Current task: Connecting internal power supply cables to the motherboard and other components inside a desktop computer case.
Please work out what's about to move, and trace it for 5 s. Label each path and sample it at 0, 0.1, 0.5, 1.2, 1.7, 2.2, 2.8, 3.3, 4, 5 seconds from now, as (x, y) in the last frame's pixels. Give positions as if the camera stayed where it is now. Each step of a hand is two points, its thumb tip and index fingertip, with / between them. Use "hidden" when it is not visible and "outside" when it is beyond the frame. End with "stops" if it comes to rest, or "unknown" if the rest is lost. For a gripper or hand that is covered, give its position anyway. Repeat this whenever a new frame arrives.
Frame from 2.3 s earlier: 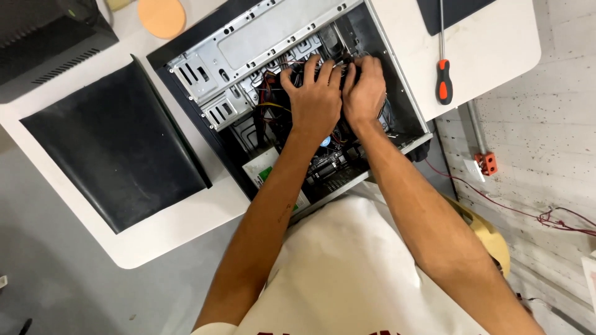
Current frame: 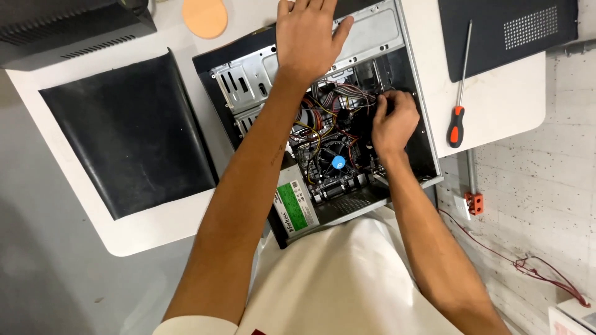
bundle of multicolored power cables: (335, 107) (336, 106) (335, 111) (329, 114) (324, 110) (321, 110) (322, 106) (327, 108) (326, 109) (329, 113)
left hand: (352, 15)/outside (352, 14)/outside (346, 13)/outside (352, 112)/(354, 101) (368, 108)/(366, 94) (356, 111)/(349, 90) (286, 153)/(273, 136) (303, 185)/(284, 174) (314, 182)/(289, 176) (307, 177)/(290, 177)
right hand: (385, 97)/(383, 98) (385, 96)/(384, 97) (385, 124)/(393, 105) (450, 151)/(446, 148) (452, 146)/(449, 144) (452, 135)/(445, 134) (345, 128)/(341, 97) (376, 135)/(368, 128) (357, 136)/(355, 128) (318, 155)/(316, 140)

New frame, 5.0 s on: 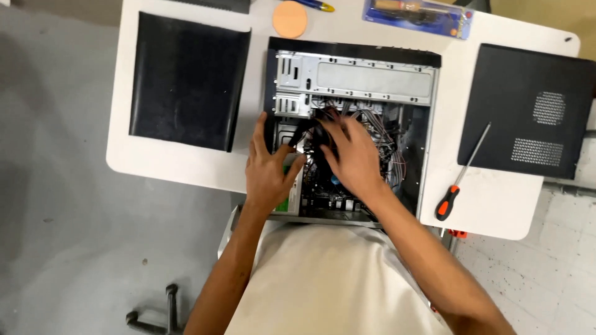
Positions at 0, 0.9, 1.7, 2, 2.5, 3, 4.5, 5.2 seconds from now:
left hand: (305, 156)/(292, 154) (301, 151)/(294, 149) (318, 158)/(318, 155) (347, 169)/(351, 162) (348, 163)/(349, 163) (341, 168)/(347, 164) (351, 163)/(350, 164) (352, 163)/(355, 166)
right hand: (322, 150)/(325, 136) (316, 183)/(316, 190) (341, 195)/(339, 190) (381, 205)/(375, 199) (424, 214)/(422, 210) (421, 212)/(419, 208) (355, 195)/(356, 188) (350, 198)/(353, 191)

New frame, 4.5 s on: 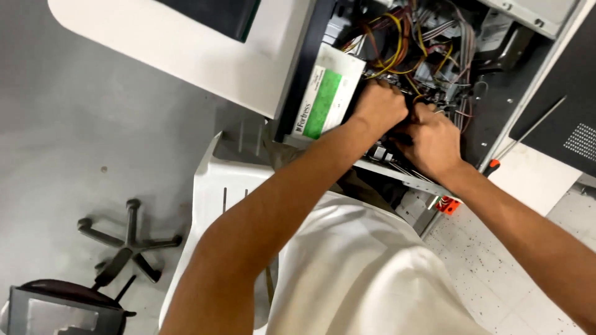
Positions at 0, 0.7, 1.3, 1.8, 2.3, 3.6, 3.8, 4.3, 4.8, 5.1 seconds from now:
left hand: (398, 99)/(395, 101) (400, 99)/(400, 105) (395, 103)/(393, 105) (399, 110)/(396, 105) (398, 104)/(398, 107) (386, 108)/(417, 98) (358, 67)/(392, 43) (353, 69)/(365, 63) (371, 129)/(376, 129) (384, 155)/(358, 155)
right hand: (396, 141)/(398, 132) (385, 143)/(392, 135) (387, 145)/(394, 138) (383, 144)/(393, 140) (377, 141)/(394, 140) (382, 141)/(391, 143) (378, 142)/(394, 136) (382, 142)/(391, 140) (375, 102)/(372, 100) (381, 95)/(369, 94)

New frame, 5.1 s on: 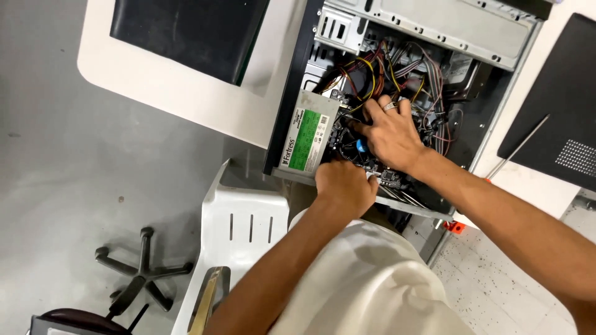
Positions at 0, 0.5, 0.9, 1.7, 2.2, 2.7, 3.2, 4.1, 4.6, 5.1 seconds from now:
bundle of multicolored power cables: (384, 79) (384, 79) (384, 79) (384, 79) (384, 79) (384, 79) (384, 79) (411, 94) (419, 98) (451, 80)
left hand: (373, 182)/(351, 182) (369, 181)/(353, 181) (370, 186)/(355, 183) (378, 172)/(371, 159) (301, 25)/(304, 11) (320, 78)/(317, 18) (355, 57)/outside (532, 50)/outside (534, 52)/(562, 2) (408, 86)/(418, 37)
right hand: (367, 127)/(357, 126) (368, 128)/(357, 125) (381, 133)/(367, 125) (459, 160)/(443, 150) (495, 194)/(495, 174) (451, 198)/(466, 163) (501, 154)/(533, 135) (466, 108)/(463, 116) (446, 113)/(462, 113) (494, 155)/(548, 129)

